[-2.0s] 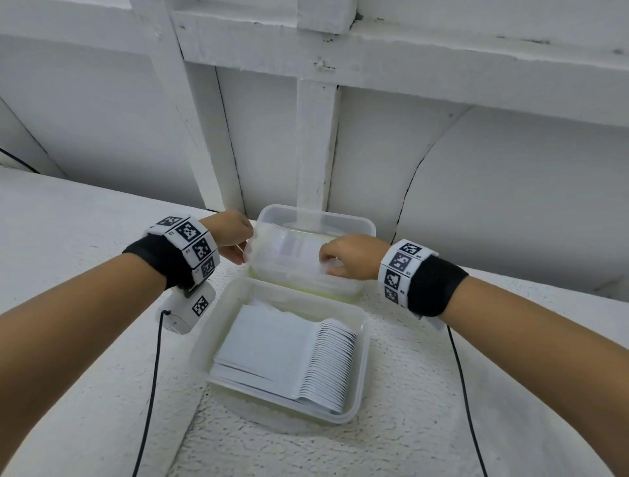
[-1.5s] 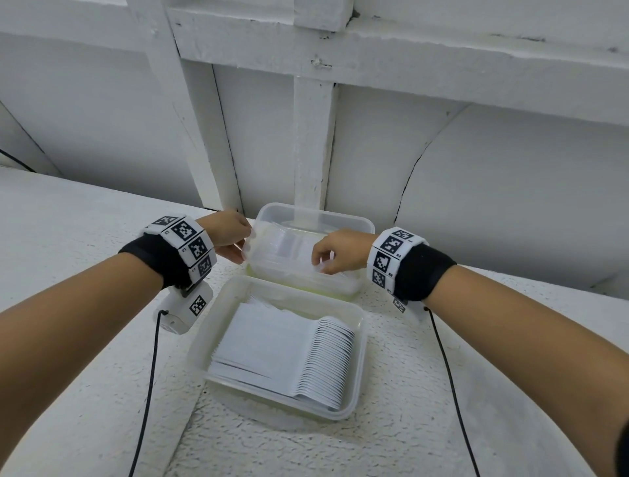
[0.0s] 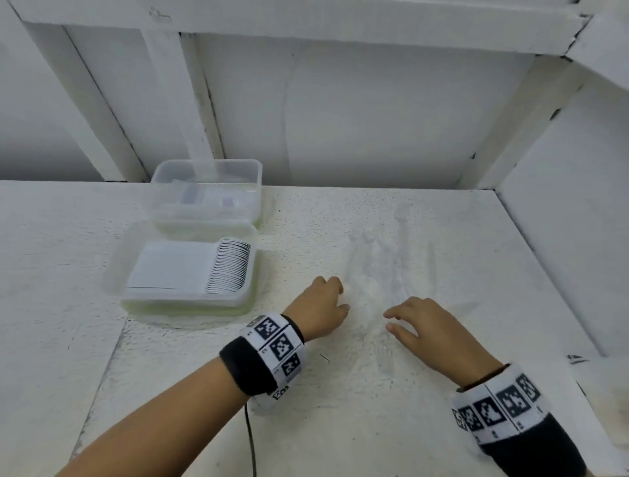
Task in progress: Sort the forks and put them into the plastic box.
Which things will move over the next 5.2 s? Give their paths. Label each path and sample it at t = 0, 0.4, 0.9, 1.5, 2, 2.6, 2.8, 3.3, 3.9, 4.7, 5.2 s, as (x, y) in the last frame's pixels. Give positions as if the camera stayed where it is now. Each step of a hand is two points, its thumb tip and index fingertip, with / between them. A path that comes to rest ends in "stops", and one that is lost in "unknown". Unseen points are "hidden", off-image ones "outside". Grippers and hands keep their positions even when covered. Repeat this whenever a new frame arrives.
bunch of clear plastic forks: hidden hidden hidden (308, 318) (360, 280) (356, 320) (322, 297) (332, 307) (387, 297) (270, 309) (264, 317)
bunch of clear plastic forks: hidden hidden hidden hidden hidden hidden hidden hidden hidden (355, 287) (362, 304)
left hand: (349, 300)/(341, 287) (340, 286)/(334, 294) (312, 302)/(319, 300) (311, 301)/(324, 297) (362, 288)/(361, 296) (360, 324)/(354, 312) (319, 308)/(312, 309) (334, 312)/(335, 309) (381, 321)/(383, 307) (274, 314)/(290, 317) (274, 308)/(288, 307)
right hand: (384, 322)/(378, 309) (401, 334)/(387, 306) (402, 318)/(397, 320) (454, 330)/(456, 318) (477, 332)/(461, 332) (445, 335)/(430, 324) (400, 322)/(382, 302) (439, 289)/(436, 299) (481, 336)/(485, 352) (357, 288)/(348, 270) (352, 304)/(350, 276)

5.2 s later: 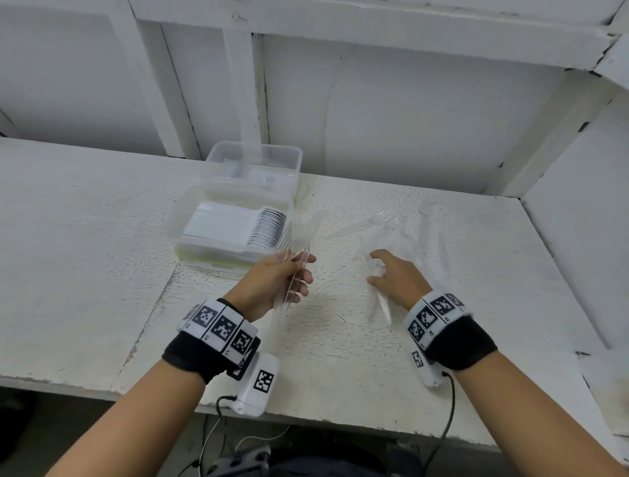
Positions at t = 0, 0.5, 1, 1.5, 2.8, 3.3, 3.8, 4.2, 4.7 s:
bunch of clear plastic forks: (294, 268) (310, 263) (317, 272) (309, 269) (322, 290) (330, 297) (325, 321) (318, 290) (324, 291)
bunch of clear plastic forks: (379, 277) (395, 259) (368, 251) (368, 254) (360, 266) (368, 263) (371, 259) (367, 268) (373, 265)
left hand: (303, 261)/(316, 261) (323, 256)/(330, 258) (331, 269)/(333, 276) (317, 263)/(325, 274) (354, 292)/(350, 310) (359, 292)/(347, 320) (349, 308)/(358, 317) (327, 273)/(334, 276) (337, 283)/(344, 289)
right hand: (370, 276)/(370, 253) (390, 242)/(390, 238) (342, 253)/(343, 260) (356, 252)/(352, 262) (341, 274)/(335, 263) (344, 272)/(341, 272) (345, 265)/(338, 258) (360, 263)/(350, 270) (358, 265)/(345, 273)

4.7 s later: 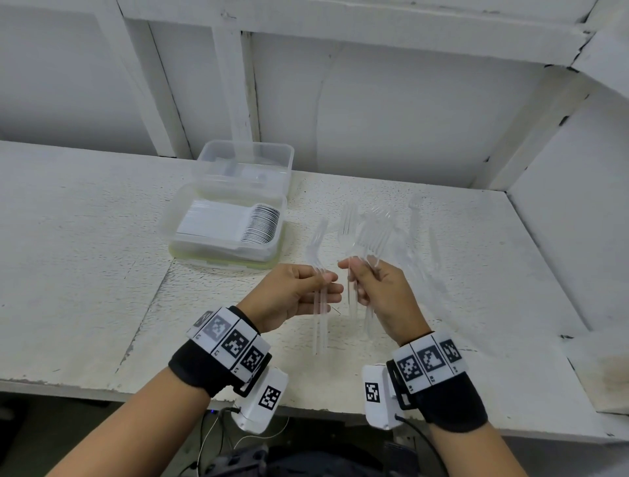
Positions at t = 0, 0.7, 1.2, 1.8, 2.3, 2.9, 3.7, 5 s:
bunch of clear plastic forks: (319, 283) (324, 282) (325, 273) (322, 278) (324, 276) (312, 275) (284, 288) (228, 166)
left hand: (331, 274)/(339, 281) (331, 273)/(342, 278) (335, 272)/(340, 269) (330, 269)/(336, 267) (331, 267)/(339, 265) (325, 263)/(332, 267) (298, 295)/(290, 302) (197, 158)/(197, 169)
right hand: (351, 257)/(339, 265) (331, 265)/(348, 264) (341, 257)/(336, 257) (357, 251)/(362, 242) (332, 251)/(319, 252) (328, 260)/(317, 240) (323, 283)/(315, 272) (259, 165)/(255, 164)

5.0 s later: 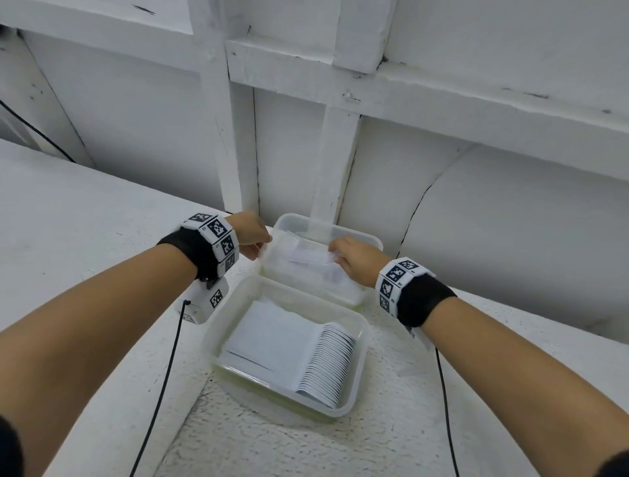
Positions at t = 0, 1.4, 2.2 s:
bunch of clear plastic forks: (300, 252) (324, 271) (324, 271)
left hand: (268, 238)/(265, 248) (325, 229)/(326, 230) (449, 371)/(442, 370)
right hand: (338, 258)/(331, 251) (394, 269)/(383, 266) (565, 424)/(542, 420)

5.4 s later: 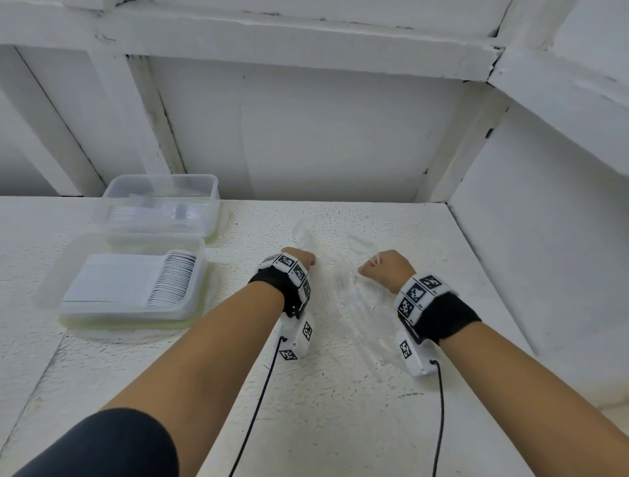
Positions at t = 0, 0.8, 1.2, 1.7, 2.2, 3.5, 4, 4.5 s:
bunch of clear plastic forks: (303, 241) (341, 301) (320, 303) (259, 295) (226, 302) (221, 315) (230, 304) (232, 315)
bunch of clear plastic forks: (368, 252) (396, 282) (399, 312) (308, 275) (266, 273) (277, 276) (263, 291) (262, 299)
left hand: (313, 257)/(308, 260) (360, 323)/(340, 329) (324, 300)/(316, 317) (270, 305)/(272, 325) (229, 304)/(242, 326) (223, 301)/(241, 317) (238, 301)/(264, 308) (239, 308)/(262, 315)
right hand: (359, 272)/(371, 277) (392, 283)/(390, 289) (385, 299)/(385, 306) (292, 286)/(295, 296) (245, 295)/(250, 300) (274, 277)/(271, 284) (254, 296)/(244, 299) (244, 307)/(245, 311)

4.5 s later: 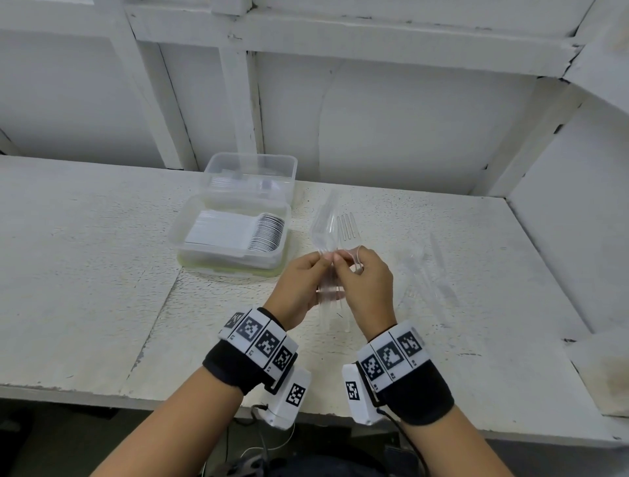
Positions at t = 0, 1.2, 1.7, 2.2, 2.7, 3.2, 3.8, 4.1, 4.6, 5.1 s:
bunch of clear plastic forks: (326, 258) (319, 267) (323, 264) (312, 278) (315, 273) (289, 248) (271, 218) (260, 163) (237, 168) (239, 180)
bunch of clear plastic forks: (351, 248) (361, 223) (342, 264) (343, 242) hidden hidden hidden hidden hidden hidden
left hand: (332, 252)/(352, 259) (327, 261)/(339, 271) (330, 254)/(342, 262) (320, 260)/(328, 262) (322, 250)/(335, 250) (307, 254)/(302, 260) (293, 218)/(295, 221) (234, 139)/(236, 150) (205, 167)/(205, 174) (204, 170)/(207, 175)
right hand: (336, 252)/(335, 256) (357, 224)/(353, 218) (334, 248)/(331, 244) (343, 244)/(341, 244) (328, 243)/(312, 239) (320, 249)/(312, 220) (323, 208)/(300, 198) (295, 157)/(285, 151) (271, 164)/(264, 164) (265, 175)/(266, 176)

